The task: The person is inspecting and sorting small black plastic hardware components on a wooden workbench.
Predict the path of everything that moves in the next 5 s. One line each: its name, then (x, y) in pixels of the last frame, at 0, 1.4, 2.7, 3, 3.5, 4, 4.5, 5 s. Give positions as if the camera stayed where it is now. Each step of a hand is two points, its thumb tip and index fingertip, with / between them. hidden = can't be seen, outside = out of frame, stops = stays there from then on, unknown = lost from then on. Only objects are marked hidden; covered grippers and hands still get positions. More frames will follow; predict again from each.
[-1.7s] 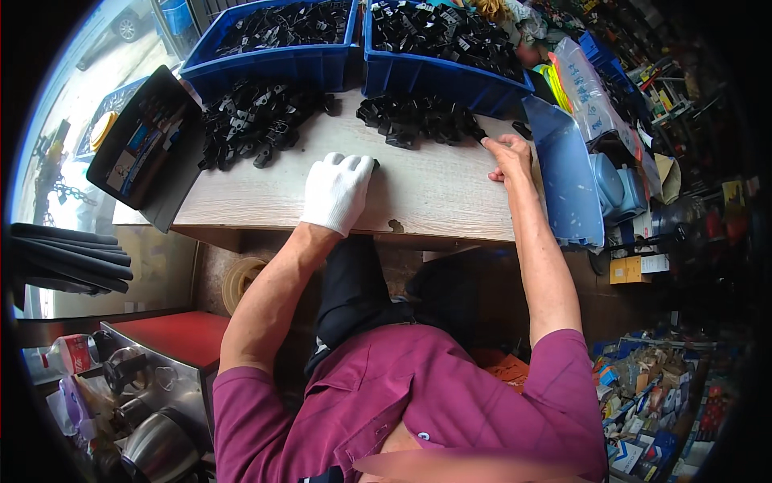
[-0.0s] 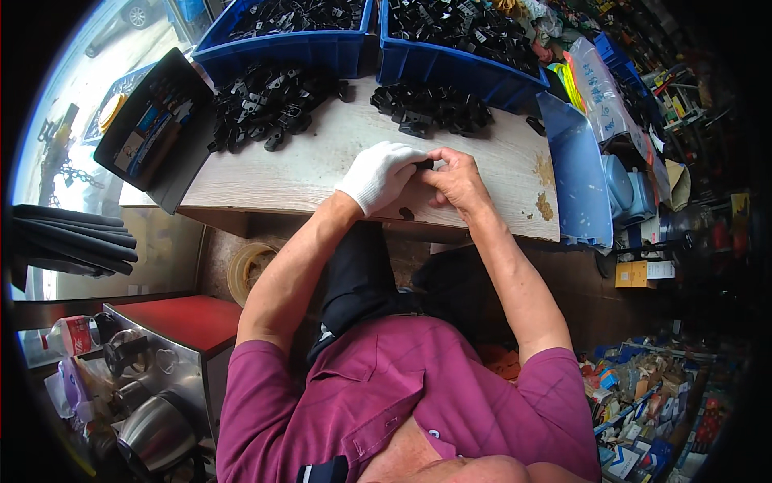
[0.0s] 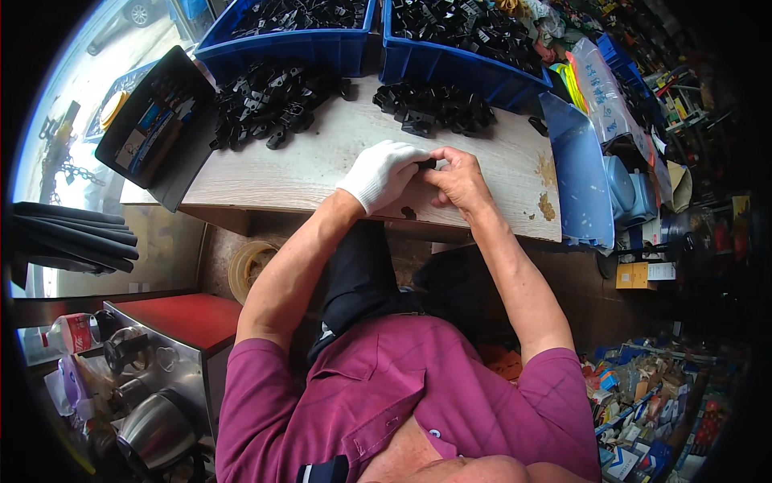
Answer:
black plastic clip half: hidden hidden (373, 152) (391, 157) (429, 160) (459, 166) (466, 166) (458, 167)
black plastic clip half: hidden hidden (483, 136) (467, 153) (458, 159) (468, 166) (471, 166) (465, 168)
left hand: (413, 166)/(426, 154) (373, 150)/(374, 127) (363, 163)/(368, 148) (380, 166)/(384, 149) (420, 168)/(425, 153) (445, 166)/(458, 160) (446, 177)/(460, 162) (435, 175)/(441, 156)
right hand: (422, 174)/(422, 160) (428, 174)/(433, 165) (481, 135)/(485, 132) (464, 163)/(468, 158) (458, 171)/(464, 163) (458, 174)/(455, 163) (459, 174)/(457, 162) (461, 175)/(464, 165)

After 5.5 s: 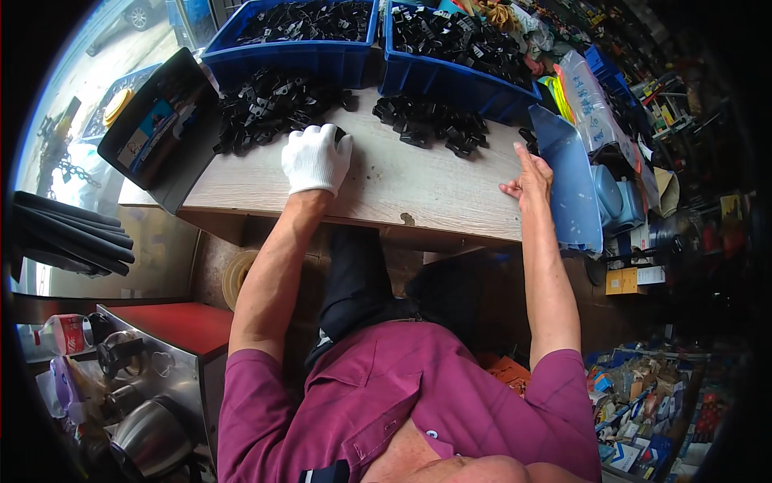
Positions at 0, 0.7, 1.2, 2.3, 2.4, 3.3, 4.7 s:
black plastic clip half: (339, 134) (354, 134) (376, 158) (442, 178) (441, 178) (533, 146) hidden
black plastic clip half: hidden (474, 141) (443, 170) (447, 180) (447, 180) (534, 149) hidden
black plastic clip half: hidden hidden hidden hidden hidden (326, 122) (446, 177)
black plastic clip half: hidden (463, 150) (463, 150) (463, 150) (463, 150) (463, 150) (454, 175)
left hand: (347, 138)/(331, 136) (351, 140)/(346, 137) (371, 163)/(370, 156) (422, 191)/(437, 171) (422, 191)/(437, 170) (311, 129)/(316, 114) (434, 173)/(446, 167)
right hand: (515, 143)/(519, 155) (478, 140)/(480, 150) (444, 172)/(451, 169) (440, 187)/(438, 177) (437, 187)/(436, 178) (525, 152)/(526, 160) (444, 182)/(444, 175)

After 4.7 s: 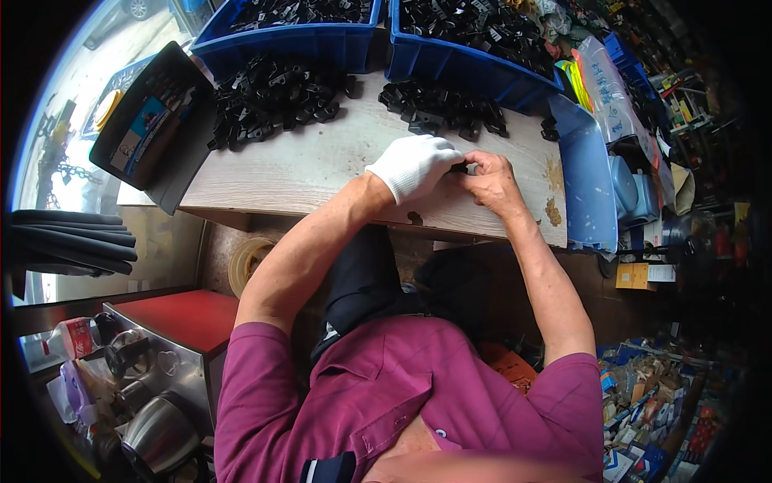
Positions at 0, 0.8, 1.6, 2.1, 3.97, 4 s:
black plastic clip half: (457, 167) (459, 168) (549, 134) hidden hidden hidden
black plastic clip half: (466, 167) (465, 168) (550, 136) hidden hidden hidden
black plastic clip half: hidden hidden (346, 116) (380, 139) (462, 160) (463, 160)
black plastic clip half: hidden hidden (494, 126) (496, 124) (469, 161) (469, 161)
left hand: (444, 166)/(457, 159) (438, 179)/(454, 164) (343, 118)/(333, 122) (373, 145)/(369, 141) (441, 166)/(455, 160) (442, 167)/(456, 161)
right hand: (454, 175)/(454, 167) (454, 177)/(452, 166) (545, 148)/(547, 152) (493, 129)/(504, 124) (459, 173)/(451, 155) (460, 173)/(451, 155)

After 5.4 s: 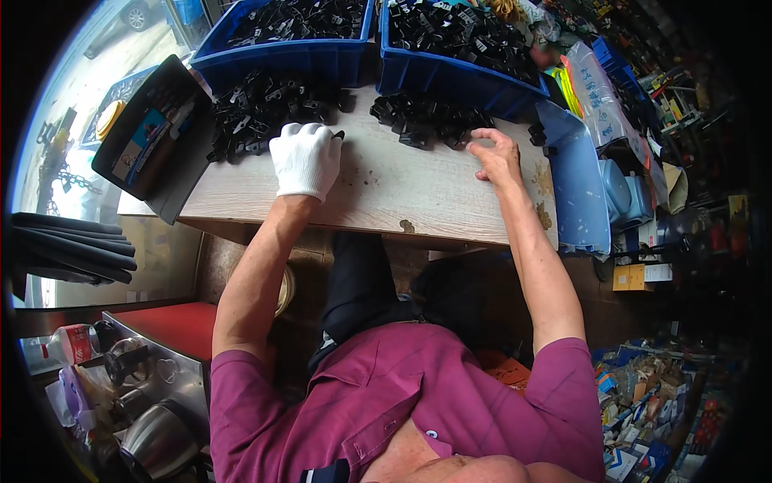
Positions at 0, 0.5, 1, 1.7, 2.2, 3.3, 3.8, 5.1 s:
black plastic clip half: (339, 135) (364, 148) (400, 156) (457, 172) (454, 173) hidden hidden hidden
black plastic clip half: (460, 141) (461, 143) (458, 150) (462, 173) (458, 173) hidden hidden hidden
black plastic clip half: hidden hidden (320, 143) (320, 143) (320, 143) (360, 165) (411, 142) (423, 174)
black plastic clip half: hidden hidden hidden (467, 142) (467, 142) (470, 140) (432, 149) (427, 173)
left hand: (336, 138)/(328, 142) (353, 151)/(354, 148) (387, 165)/(394, 148) (434, 176)/(450, 170) (431, 184)/(445, 168) (352, 172)/(349, 169) (402, 154)/(401, 138) (405, 182)/(418, 169)
right hand: (470, 145)/(473, 133) (461, 153)/(465, 146) (457, 162)/(466, 157) (448, 181)/(445, 170) (446, 182)/(448, 173) (468, 148)/(477, 138) (439, 159)/(440, 157) (416, 183)/(413, 169)

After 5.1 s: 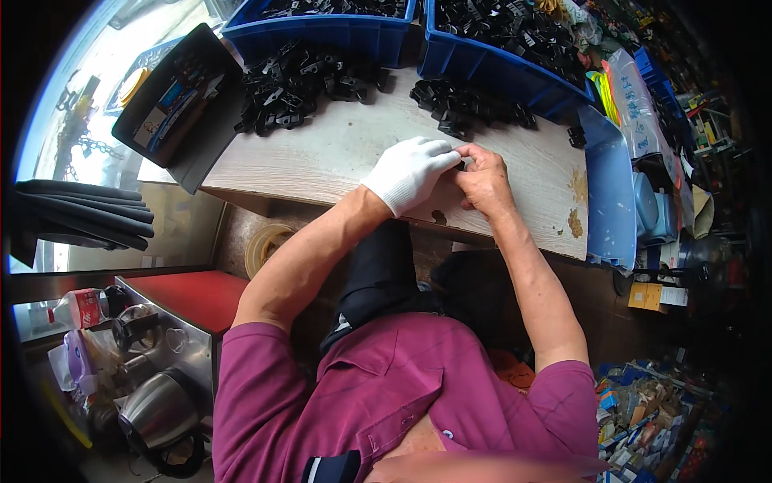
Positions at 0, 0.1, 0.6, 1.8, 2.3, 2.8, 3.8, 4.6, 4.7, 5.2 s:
black plastic clip half: (460, 164) (459, 165) (461, 162) (446, 152) (532, 143) hidden hidden hidden hidden hidden
black plastic clip half: (464, 164) (463, 165) (464, 165) (454, 158) (533, 148) hidden hidden hidden hidden hidden
black plastic clip half: hidden hidden hidden hidden (325, 118) (356, 136) (417, 130) (434, 149) (436, 157) (441, 165)
black plastic clip half: hidden hidden hidden hidden (454, 128) (454, 128) (441, 138) (443, 155) (444, 158) (446, 164)
left hand: (440, 170)/(455, 159) (440, 176)/(454, 158) (440, 183)/(454, 158) (318, 117)/(302, 102) (333, 132)/(333, 130) (340, 124)/(345, 114) (412, 139)/(414, 125) (423, 155)/(434, 141) (426, 158)/(437, 147) (419, 178)/(438, 158)
right hand: (452, 172)/(449, 158) (452, 174)/(450, 158) (454, 171)/(452, 155) (444, 163)/(455, 157) (529, 145)/(536, 151) (493, 138)/(500, 141) (447, 149)/(448, 152) (434, 169)/(439, 159) stops

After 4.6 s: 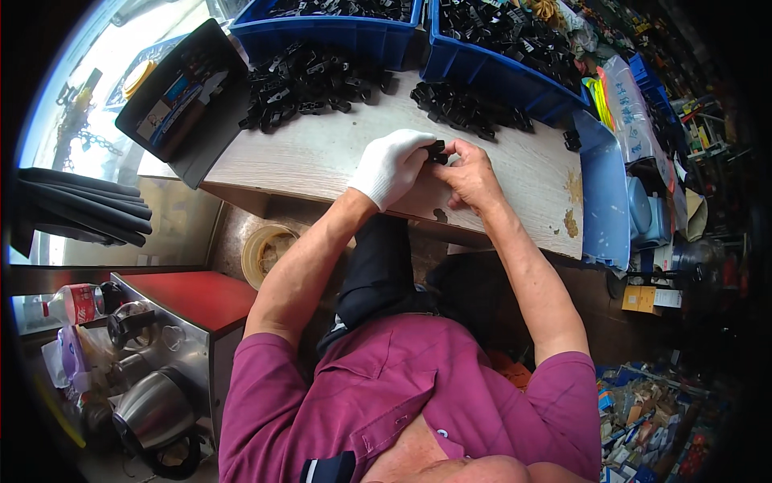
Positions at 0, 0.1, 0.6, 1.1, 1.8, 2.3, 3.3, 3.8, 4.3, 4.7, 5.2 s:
black plastic clip half: (433, 150) (435, 158) (440, 165) (522, 141) hidden hidden hidden hidden hidden hidden hidden
black plastic clip half: (442, 156) (442, 159) (444, 165) (524, 144) hidden hidden hidden hidden hidden hidden hidden
black plastic clip half: hidden hidden hidden hidden (340, 120) (381, 134) (462, 166) (450, 161) (570, 142) hidden hidden
black plastic clip half: hidden hidden hidden hidden (484, 131) (482, 134) (466, 166) (460, 164) (571, 146) hidden hidden
black plastic clip half: hidden hidden hidden hidden hidden hidden hidden hidden (347, 125) (352, 113) (365, 116)
left hand: (423, 155)/(434, 142) (425, 158)/(436, 148) (419, 178)/(437, 159) (312, 124)/(314, 112) (335, 124)/(332, 113) (372, 141)/(376, 128) (442, 173)/(457, 161) (429, 155)/(435, 138) (355, 122)/(346, 116) (344, 113)/(344, 109) (357, 123)/(362, 109)
right hand: (433, 169)/(438, 160) (431, 172)/(435, 161) (434, 175)/(434, 163) (519, 145)/(526, 152) (480, 139)/(493, 130) (477, 140)/(490, 135) (453, 175)/(453, 163) (455, 175)/(459, 167) (565, 152)/(567, 159) (528, 132)/(534, 136) (516, 129)/(524, 134)

